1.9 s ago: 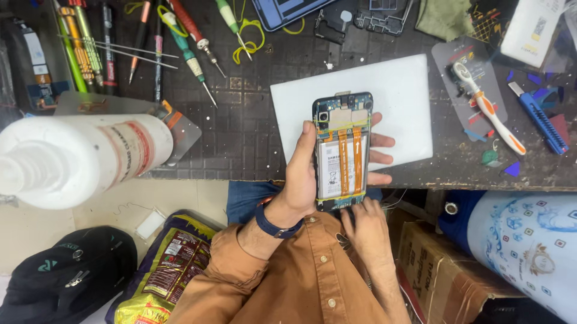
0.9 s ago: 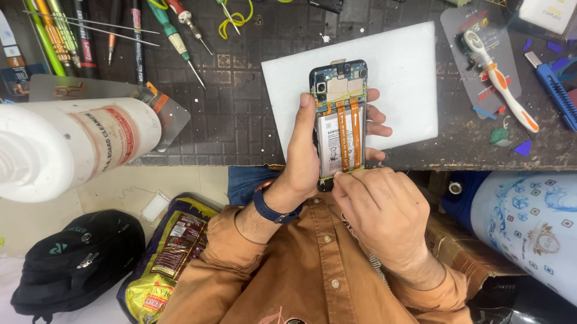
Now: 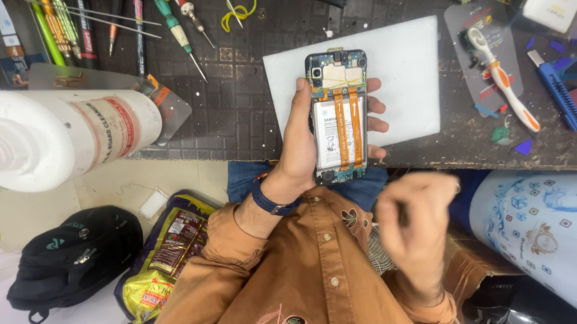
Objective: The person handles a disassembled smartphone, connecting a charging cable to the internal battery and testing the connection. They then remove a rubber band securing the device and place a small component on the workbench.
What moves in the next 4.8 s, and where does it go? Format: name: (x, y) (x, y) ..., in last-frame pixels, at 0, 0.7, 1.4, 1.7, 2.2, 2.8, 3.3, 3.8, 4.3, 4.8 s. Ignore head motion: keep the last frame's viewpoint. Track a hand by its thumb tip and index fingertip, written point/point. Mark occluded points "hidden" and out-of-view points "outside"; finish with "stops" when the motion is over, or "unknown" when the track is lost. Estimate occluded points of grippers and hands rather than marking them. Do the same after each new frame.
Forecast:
opened smartphone: (338, 117) (340, 122) (343, 123) (341, 123) (342, 130) (341, 130) (345, 135) (342, 134) stops
yellow rubber band: (337, 86) (337, 86) (335, 88) (333, 88) (330, 94) (330, 100) (335, 102) (338, 99) (333, 98) (352, 99)
left hand: (297, 79)/(375, 82) (302, 81)/(376, 87) (309, 89)/(367, 97) (307, 89)/(366, 99) (315, 98)/(374, 121) (312, 99)/(371, 121) (318, 103)/(375, 131) (314, 100)/(373, 122) (314, 101)/(376, 125) (302, 97)/(377, 108)
right hand: (382, 197)/(387, 192) (396, 41)/(394, 19) (346, 96)/(357, 93) (344, 89)/(356, 83) (335, 96)/(344, 94) (339, 93)/(349, 89) (341, 101)/(351, 105) (346, 102)/(360, 94) (339, 99)/(343, 92) (376, 47)/(378, 53)

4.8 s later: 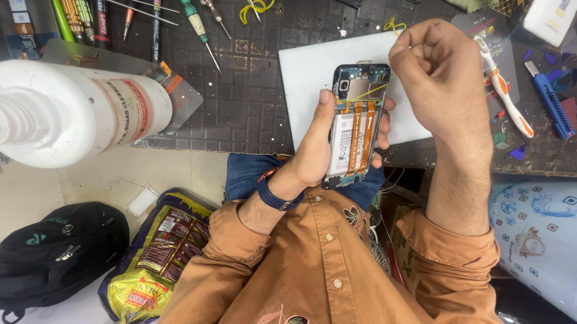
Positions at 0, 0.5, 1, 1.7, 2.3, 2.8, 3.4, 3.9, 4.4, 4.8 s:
opened smartphone: (355, 126) (350, 122) (350, 122) (350, 123) (352, 119) (350, 118) (355, 122) (358, 119) (391, 143) (400, 130)
yellow rubber band: (368, 93) (352, 108) (353, 124) (330, 68) (387, 43) (364, 102) (420, 94) (471, 87) stops
left hand: (320, 89)/(390, 103) (314, 86)/(379, 102) (315, 83)/(375, 100) (314, 82)/(380, 107) (312, 77)/(390, 98) (311, 79)/(383, 89) (331, 86)/(392, 98) (350, 91)/(401, 88) (409, 127)/(430, 108) (369, 127)/(359, 99)
right hand: (397, 43)/(397, 48) (374, 124)/(374, 108) (380, 152)/(374, 139) (374, 91)/(337, 68) (420, 33)/(408, 46) (398, 107)/(396, 99) outside/(410, 18) (483, 27)/outside (407, 167)/(413, 151) (433, 148)/(441, 130)

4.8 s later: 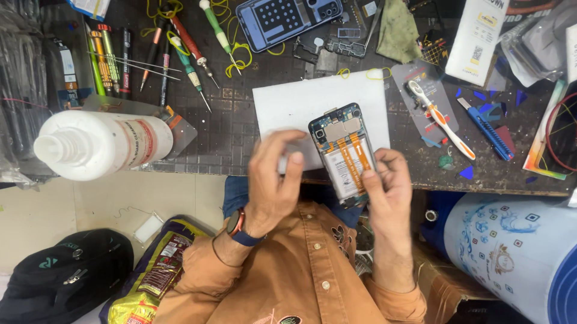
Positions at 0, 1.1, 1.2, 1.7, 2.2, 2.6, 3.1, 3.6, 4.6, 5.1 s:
opened smartphone: (345, 155) (327, 146) (325, 145) (327, 143) (325, 144) (324, 147) (325, 148) (325, 150) (337, 161) (338, 161)
white foam pad: (321, 124) (328, 145) (328, 143) (322, 144) stops
left hand: (301, 152)/(299, 131) (282, 153)/(285, 136) (282, 151)/(283, 134) (280, 151)/(281, 132) (278, 150)/(278, 131) (282, 157)/(279, 136) (300, 165)/(302, 144) (312, 178)/(296, 122) (332, 178)/(337, 143) (332, 180)/(337, 143)
right hand: (367, 168)/(374, 154) (340, 141)/(335, 125) (336, 149)/(329, 134) (326, 173)/(303, 156) (318, 171)/(302, 146) (344, 177)/(354, 153) (356, 177)/(361, 152) (352, 178)/(375, 136) (363, 169)/(373, 146) (363, 167)/(372, 149)

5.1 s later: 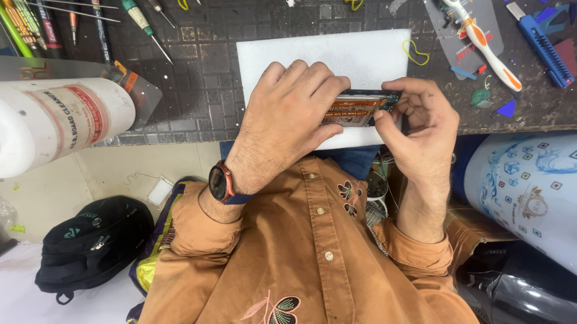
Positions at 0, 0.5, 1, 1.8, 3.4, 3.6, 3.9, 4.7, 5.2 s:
opened smartphone: (345, 108) (345, 106) (342, 104) (326, 98) (324, 83) stops
black phone speaker module: hidden hidden hidden hidden hidden hidden (352, 76) (321, 96) (347, 104)
white and orange toothbrush: (479, 39) (479, 39) (479, 39) (479, 39) (479, 39) (479, 39) (479, 39) (538, 65) (361, 142)
left hand: (339, 132)/(342, 84) (339, 132)/(341, 80) (336, 131)/(343, 75) (330, 159)/(312, 66) (310, 157)/(283, 68) (314, 102)/(289, 40) (337, 78)/(350, 56) (300, 113)/(329, 72) (319, 128)/(347, 92)
right hand: (377, 112)/(389, 87) (378, 110)/(388, 80) (374, 104)/(388, 78) (370, 99)/(376, 68) unknown

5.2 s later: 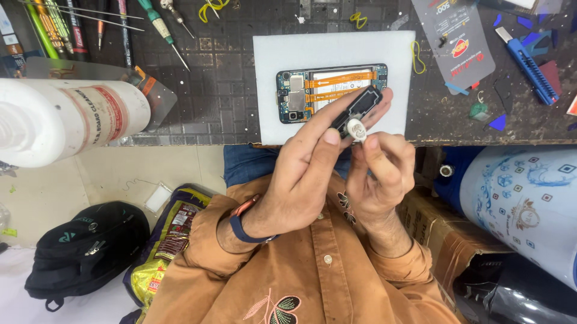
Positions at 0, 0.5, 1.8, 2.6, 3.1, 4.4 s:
black phone speaker module: (357, 110) (359, 125) (333, 116) (336, 114) (334, 145) (356, 139)
white and orange toothbrush: (365, 148) (360, 164) (369, 169) (361, 166) (328, 177) (492, 39)
left hand: (331, 130)/(357, 99) (332, 143)/(361, 114) (310, 127)/(342, 91) (307, 125)/(348, 88) (294, 114)/(338, 88) (333, 137)/(344, 125)
right hand: (360, 141)/(369, 140) (358, 157)/(367, 154) (363, 169)/(378, 158) (356, 163)/(366, 149) (325, 169)/(324, 155) (367, 145)/(380, 136)

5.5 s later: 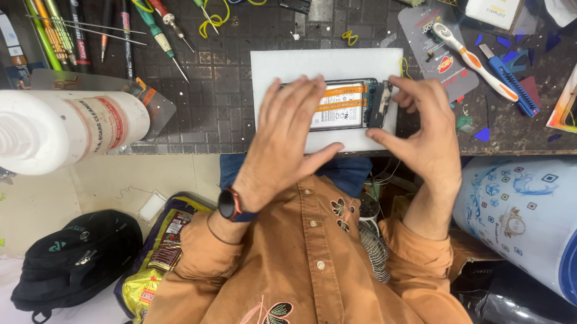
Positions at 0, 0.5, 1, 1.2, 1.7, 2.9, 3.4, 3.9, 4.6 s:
opened smartphone: (328, 105) (321, 104) (319, 103) (321, 104) (321, 108) (325, 130) (328, 155) (327, 181) (332, 110)
black phone speaker module: (380, 104) (365, 106) (365, 106) (365, 106) (365, 108) (373, 129) (366, 163) (360, 191) (366, 106)
left hand: (339, 146)/(317, 85) (311, 136)/(308, 74) (310, 134)/(309, 77) (309, 134)/(308, 78) (320, 136)/(323, 83) (363, 142)/(363, 114) (338, 161)/(329, 138) (336, 185)/(326, 158) (362, 99)/(358, 84)
right hand: (367, 135)/(393, 78) (360, 138)/(374, 81) (357, 139)/(369, 84) (356, 141)/(369, 85) (352, 146)/(369, 82) (370, 130)/(375, 120) (364, 166)/(377, 152) (363, 194)/(375, 183) (373, 130)/(392, 116)

